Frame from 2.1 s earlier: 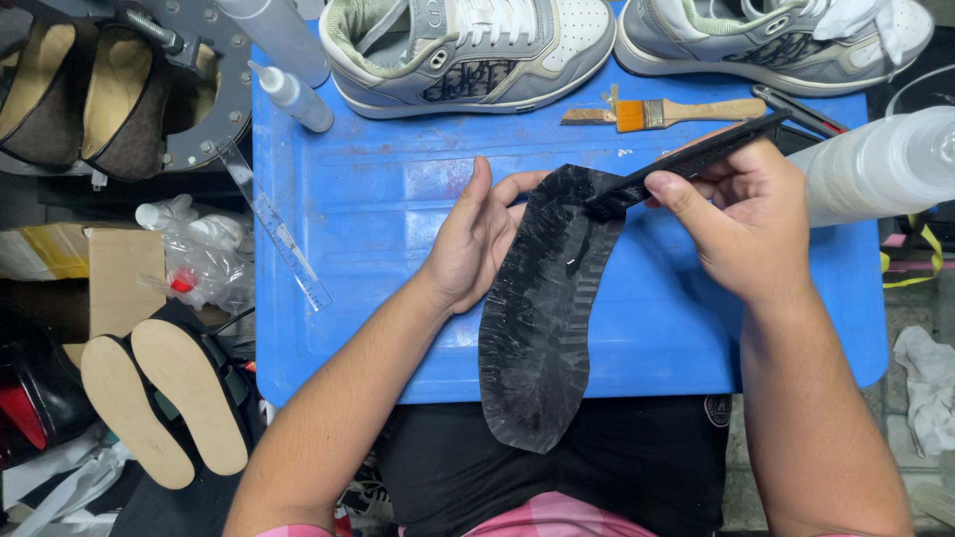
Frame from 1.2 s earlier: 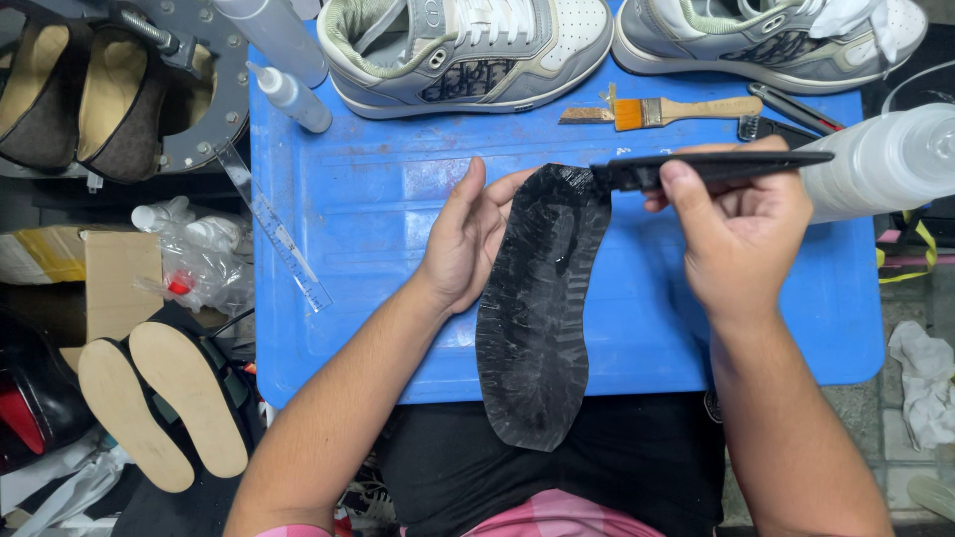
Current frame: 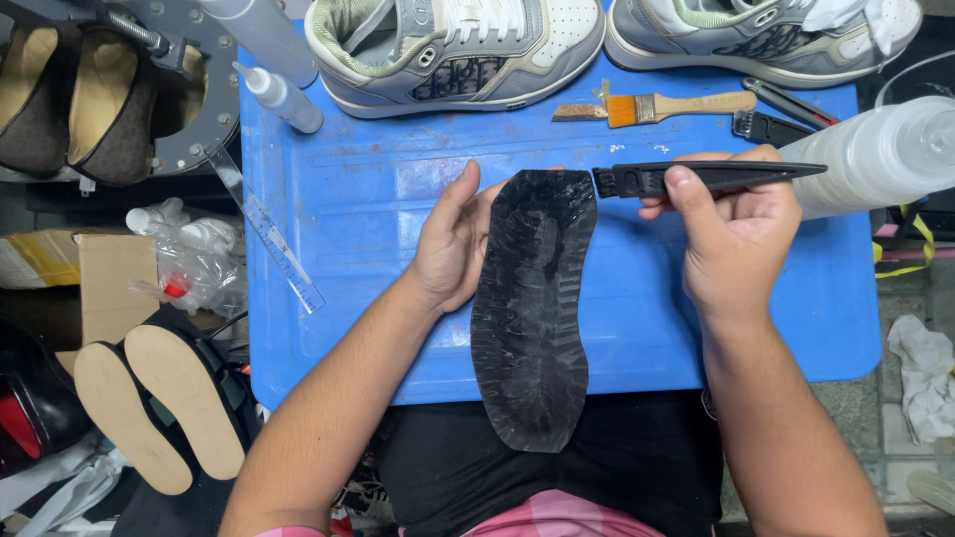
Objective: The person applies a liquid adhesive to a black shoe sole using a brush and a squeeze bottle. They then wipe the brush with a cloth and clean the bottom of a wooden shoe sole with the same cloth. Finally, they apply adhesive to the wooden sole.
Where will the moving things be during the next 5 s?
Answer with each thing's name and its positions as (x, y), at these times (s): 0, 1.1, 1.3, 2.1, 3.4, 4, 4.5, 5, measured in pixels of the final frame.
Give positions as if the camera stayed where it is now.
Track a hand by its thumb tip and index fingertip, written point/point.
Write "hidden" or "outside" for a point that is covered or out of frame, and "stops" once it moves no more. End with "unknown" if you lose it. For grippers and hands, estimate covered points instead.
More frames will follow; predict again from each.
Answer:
black shoe sole: (531, 309) (532, 306) (532, 301) (533, 293) (540, 283) (543, 272) stops
black glue brush: (706, 176) (645, 238) (692, 216) (682, 210) (660, 238) (681, 253) (638, 275) (653, 270)
left hand: (472, 161)/(560, 178) (475, 161)/(557, 169) (470, 160)/(553, 166) (457, 158)/(539, 164) (429, 144)/(550, 158) (430, 150)/(536, 153) stops
right hand: (678, 170)/(706, 170) (621, 237)/(641, 243) (668, 210)/(687, 218) (663, 200)/(679, 211) (642, 232)/(651, 250) (668, 246)/(681, 257) (624, 271)/(636, 280) (634, 266)/(647, 273)

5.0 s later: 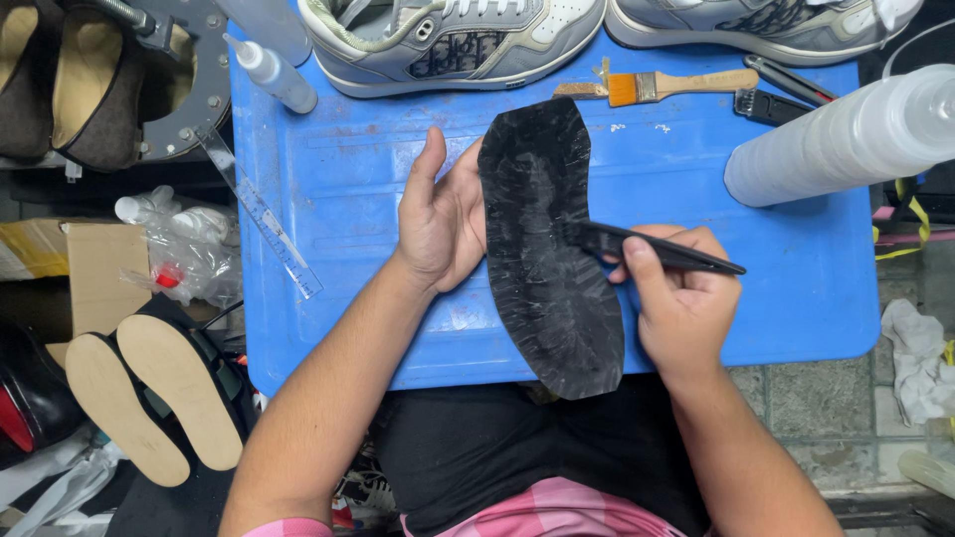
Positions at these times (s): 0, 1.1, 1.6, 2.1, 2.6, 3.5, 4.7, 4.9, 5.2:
black shoe sole: (545, 248) (544, 238) (548, 235) (551, 229) (567, 200) (562, 218) stops
black glue brush: (654, 249) (569, 281) (644, 278) (728, 253) (786, 290) (855, 251) (816, 249) (826, 265) hidden
large white squeeze bottle: (843, 142) (843, 142) (843, 142) (843, 142) (843, 142) (877, 170) (771, 188) (781, 201) (798, 257)
left hand: (429, 129)/(531, 126) (455, 139)/(539, 130) (448, 133)/(529, 126) (447, 130)/(534, 136) (492, 133)/(570, 157) stops
right hand: (634, 246)/(647, 252) (551, 267)/(569, 263) (628, 274)/(642, 276) (714, 261)/(746, 239) (934, 219)/(798, 201) outside/(876, 161) (741, 220)/(814, 141) (748, 235)/(820, 160) (764, 292)/(845, 210)

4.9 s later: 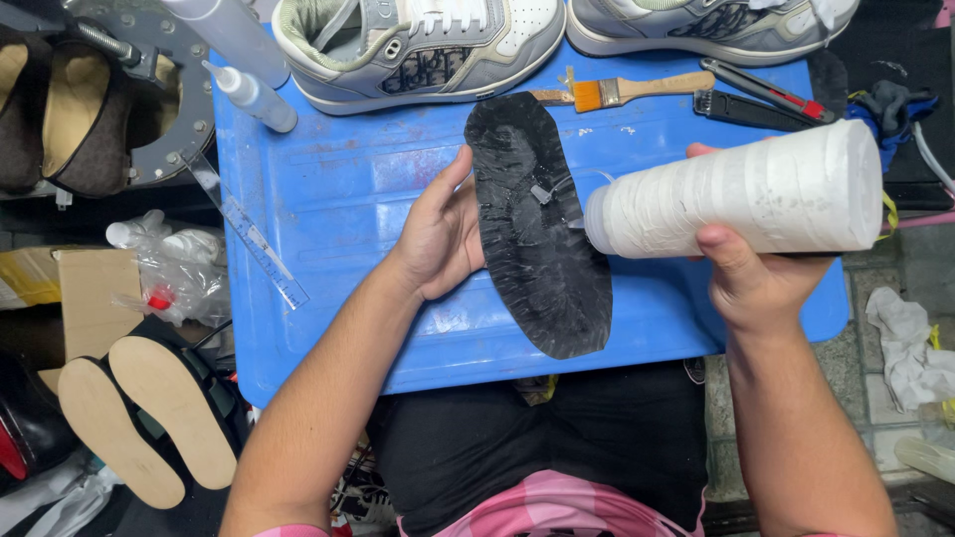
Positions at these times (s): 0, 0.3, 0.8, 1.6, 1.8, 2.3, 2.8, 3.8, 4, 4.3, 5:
black glue brush: (776, 254) hidden hidden hidden hidden (692, 296) (762, 282) (743, 316) (740, 322) (736, 329) (713, 270)
large white squeeze bottle: (731, 195) (752, 248) (757, 314) (704, 328) (694, 299) (699, 236) (726, 221) (751, 287) (751, 312) (770, 268) (774, 177)
right hand: (702, 229)/(764, 156) (721, 283)/(791, 202) (723, 342)/(787, 267) (683, 361)/(727, 285) (680, 330)/(718, 256) (772, 223)/(704, 227) (705, 243)/(771, 178) (735, 303)/(818, 241) (745, 332)/(802, 271) (843, 283)/(753, 256) (789, 185)/(677, 180)

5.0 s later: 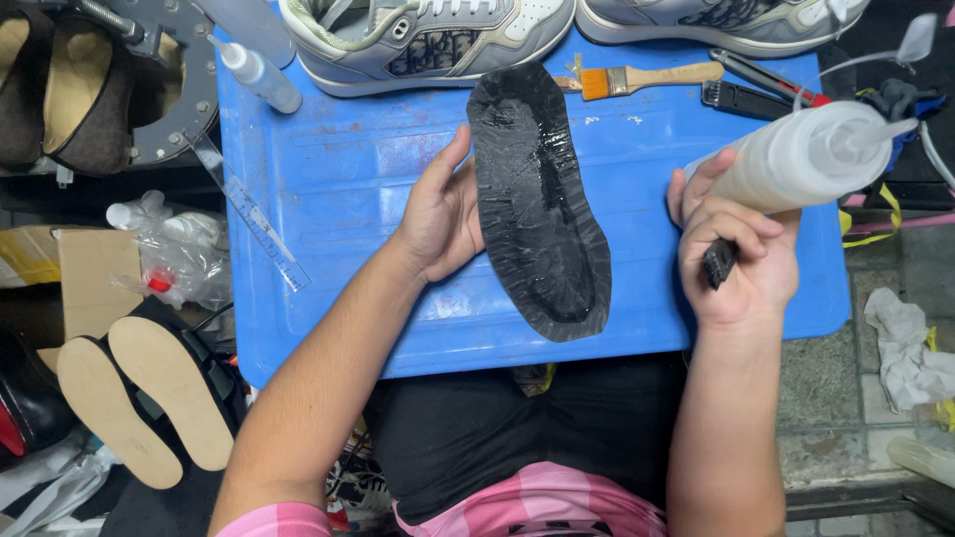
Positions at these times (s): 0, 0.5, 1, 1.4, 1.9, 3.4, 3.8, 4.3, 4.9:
black shoe sole: (536, 201) (532, 197) (529, 194) (523, 187) (530, 191) (527, 177) (532, 183) (526, 204) (508, 246)
black glue brush: (721, 260) (662, 324) (653, 235) (586, 253) (676, 187) (678, 178) (709, 211) (710, 234) (643, 235)
large white squeeze bottle: (788, 164) (796, 139) stops
left hand: (462, 126)/(540, 143) (460, 129)/(533, 135) (461, 138)/(525, 136) (461, 139)/(523, 135) (461, 141)/(530, 140) (457, 138)/(537, 148) (459, 140)/(528, 146) (471, 152)/(529, 162) (492, 319)/(458, 301)
right hand: (802, 174)/(687, 168) (685, 283)/(662, 266) (627, 229)/(640, 212) (569, 248)/(582, 229) (651, 188)/(659, 173) (654, 183)/(665, 174) (684, 208)/(700, 196) (690, 232)/(703, 221) (626, 243)/(627, 223)

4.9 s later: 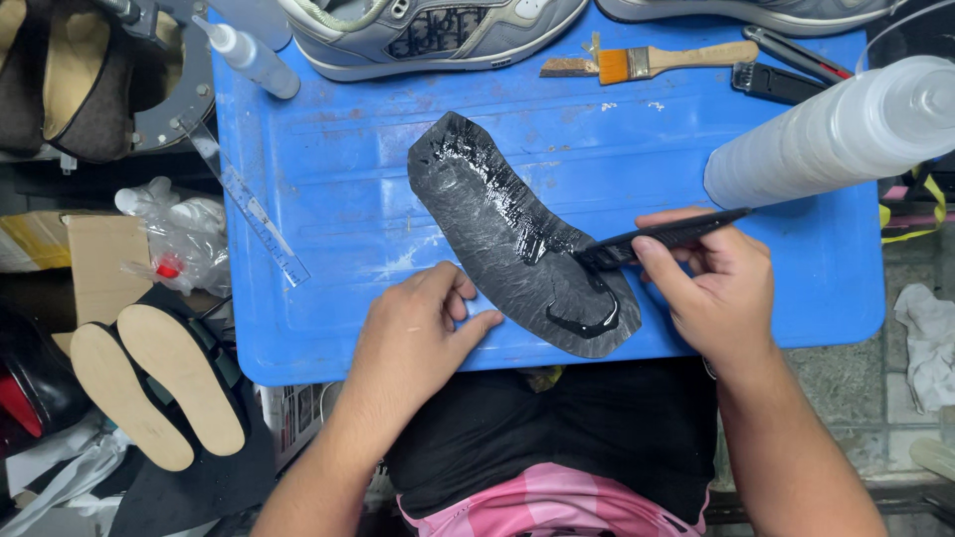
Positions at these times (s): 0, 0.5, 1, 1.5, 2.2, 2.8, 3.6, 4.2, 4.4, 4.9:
black shoe sole: (516, 243) (516, 243) (522, 240) (519, 240) (518, 243) (513, 243) (496, 265) (498, 270) (501, 270) (502, 279)
black glue brush: (661, 237) (668, 216) (674, 228) (628, 296) (707, 237) (684, 249) (722, 235) (730, 225) (712, 234) (727, 222)
left hand: (497, 320)/(462, 300) (505, 312)/(471, 298) (484, 302)/(475, 226) (485, 311)/(561, 183) (483, 313)/(561, 194) (486, 314)/(553, 181) (506, 334)/(517, 170) (506, 341)/(513, 184) (516, 336)/(511, 182) (526, 343)/(496, 200)
right hand: (642, 244)/(645, 223) (648, 219)/(652, 197) (652, 234)/(657, 211) (614, 302)/(620, 277) (686, 234)/(695, 214) (666, 251)/(676, 229) (698, 229)/(708, 210) (706, 218)/(718, 199) (691, 231)/(706, 210) (708, 209)/(721, 197)

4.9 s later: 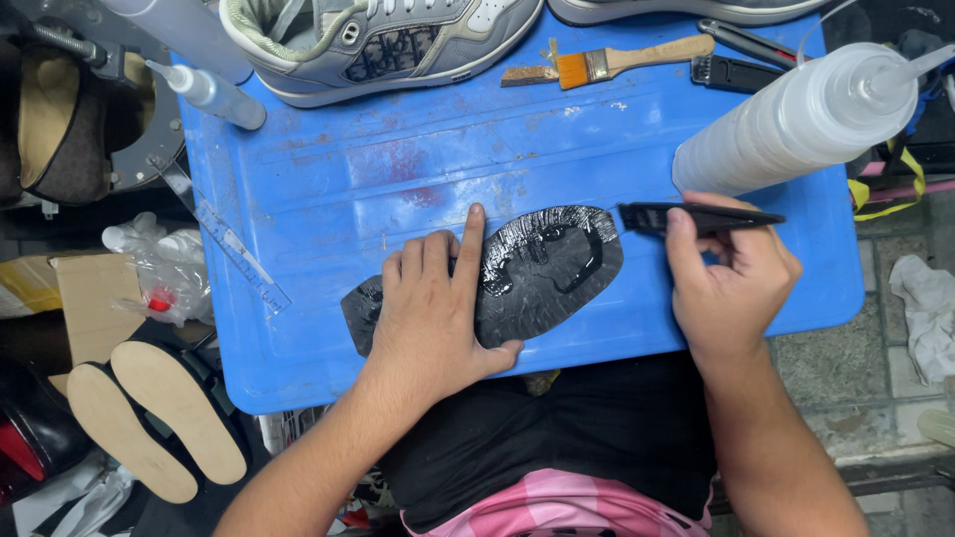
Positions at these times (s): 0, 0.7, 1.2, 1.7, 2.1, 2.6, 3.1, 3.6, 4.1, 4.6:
black shoe sole: (483, 288) (477, 293) (488, 291) (499, 280) (501, 276) (495, 278) (494, 275) (491, 270) (500, 272) (506, 270)
black glue brush: (698, 219) (665, 242) (686, 242) (661, 245) (647, 251) (580, 218) (585, 225) (586, 212) (600, 259) (580, 271)
left hand: (510, 350)/(469, 211) (518, 351)/(447, 225) (535, 330)/(440, 227) (559, 309)/(441, 214) (565, 338)/(448, 222) (525, 353)/(431, 242) (517, 346)/(429, 233) (508, 341)/(435, 227) (503, 343)/(445, 219) (503, 341)/(457, 217)
right hand: (679, 207)/(691, 195) (644, 233)/(657, 224) (668, 224)/(681, 225) (644, 229)/(654, 233) (630, 242)/(643, 238) (564, 218)/(578, 193) (581, 235)/(572, 212) (601, 224)/(567, 195) (595, 267)/(578, 246) (593, 282)/(562, 263)

